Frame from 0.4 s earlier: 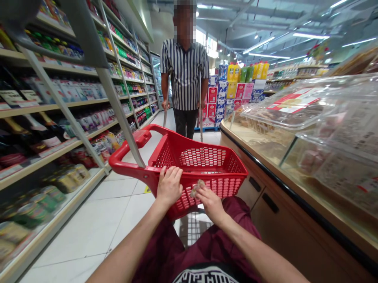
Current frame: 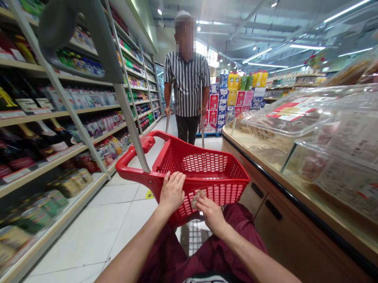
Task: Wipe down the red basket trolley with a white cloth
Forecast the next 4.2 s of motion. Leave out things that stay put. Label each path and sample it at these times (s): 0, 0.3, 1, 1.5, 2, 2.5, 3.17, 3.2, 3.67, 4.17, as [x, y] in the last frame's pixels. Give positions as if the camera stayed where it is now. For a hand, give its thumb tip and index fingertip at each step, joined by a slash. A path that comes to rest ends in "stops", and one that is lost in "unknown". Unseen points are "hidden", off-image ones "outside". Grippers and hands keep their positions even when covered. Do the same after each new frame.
white cloth: [198, 198] [196, 195] [166, 191] [201, 195] [218, 178] [224, 179] [236, 178] [236, 181] [242, 184] [239, 188]
red basket trolley: [189, 178] [188, 176] [191, 176] [188, 173] stops
left hand: [181, 187]/[186, 175] [180, 187]/[187, 175] [164, 174]/[174, 166] [186, 180]/[190, 176] [198, 184]/[201, 174] [202, 184]/[205, 174] [203, 186]/[206, 174] stops
right hand: [200, 200]/[193, 198] [199, 200]/[192, 198] [166, 203]/[160, 201] [206, 196]/[198, 193] [225, 191]/[216, 186] [231, 190]/[223, 185] [245, 195]/[236, 185] [244, 196]/[235, 187] [247, 192]/[241, 185] [248, 195]/[240, 186]

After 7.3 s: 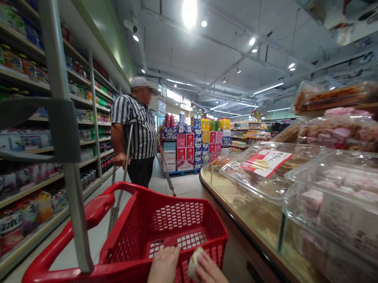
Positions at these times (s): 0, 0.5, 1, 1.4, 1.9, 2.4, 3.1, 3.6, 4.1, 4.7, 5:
white cloth: [195, 262] [198, 272] outside outside [217, 244] [221, 254] [225, 269] [228, 273] [217, 260] [191, 281] outside
red basket trolley: [155, 244] [155, 239] [155, 235] [152, 250] [152, 249] [150, 250] [150, 262] [150, 264] [149, 276] [149, 282] outside

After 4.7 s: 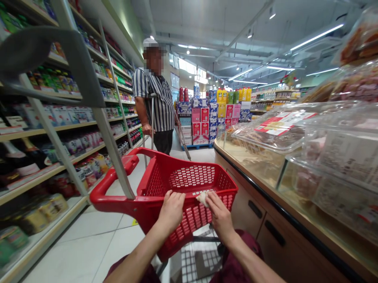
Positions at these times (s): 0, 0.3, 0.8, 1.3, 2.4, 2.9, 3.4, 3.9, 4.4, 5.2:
white cloth: [203, 198] [189, 203] [134, 231] [89, 125] [213, 200] [234, 196] [205, 198] [204, 208] [171, 208] [169, 216]
red basket trolley: [176, 193] [178, 193] [175, 196] [172, 199] [179, 201] [186, 188] [178, 193] [177, 196] [184, 196] [187, 202]
left hand: [179, 205]/[187, 197] [152, 209]/[162, 195] [122, 195]/[129, 196] [122, 199]/[129, 199] [155, 212]/[162, 197] unknown
right hand: [213, 213]/[203, 203] [200, 221]/[190, 213] [139, 230]/[130, 229] [105, 152]/[91, 148] [217, 206]/[210, 201] [233, 200]/[229, 197] [210, 208]/[205, 192] [226, 211]/[217, 196] [221, 214]/[209, 201] [217, 214]/[208, 203]

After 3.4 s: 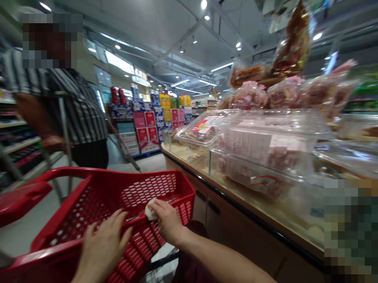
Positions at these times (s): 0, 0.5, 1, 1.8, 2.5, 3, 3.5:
white cloth: [151, 210] [150, 221] [98, 246] [96, 259] [37, 271] [61, 265] [111, 246]
red basket trolley: [112, 220] [112, 224] [124, 220] [130, 225] [133, 216] [132, 217] [128, 222]
left hand: [132, 226]/[132, 213] [134, 225]/[142, 219] [86, 248]/[108, 232] [83, 257]/[97, 234] [37, 272]/[55, 247] [55, 264]/[69, 240] [93, 249]/[109, 227]
right hand: [158, 218]/[150, 203] [175, 213]/[165, 202] [170, 218]/[156, 211] [167, 220]/[156, 214] [165, 221]/[155, 212] [165, 222]/[155, 215] [165, 221]/[156, 215]

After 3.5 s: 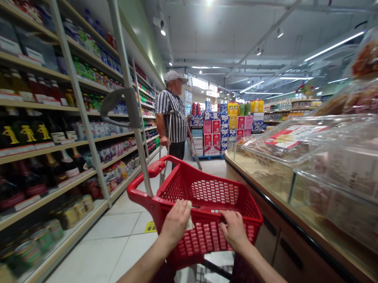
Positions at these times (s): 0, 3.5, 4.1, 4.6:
white cloth: [189, 217] [233, 171] [216, 211] [218, 212]
red basket trolley: [198, 206] [193, 205] [191, 206] [187, 196]
left hand: [181, 212]/[189, 203] [196, 212]/[193, 217] [206, 217]/[210, 204] [211, 209]/[215, 206]
right hand: [226, 224]/[219, 214] [238, 174]/[236, 173] [215, 219]/[211, 200] [268, 172]/[266, 167]

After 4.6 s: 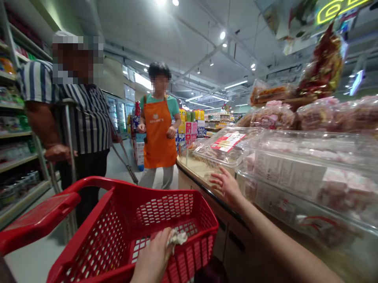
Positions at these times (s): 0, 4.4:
white cloth: [177, 238] outside
red basket trolley: [130, 236] [200, 259]
left hand: [168, 239]/[172, 231] outside
right hand: [221, 177]/[219, 172] outside

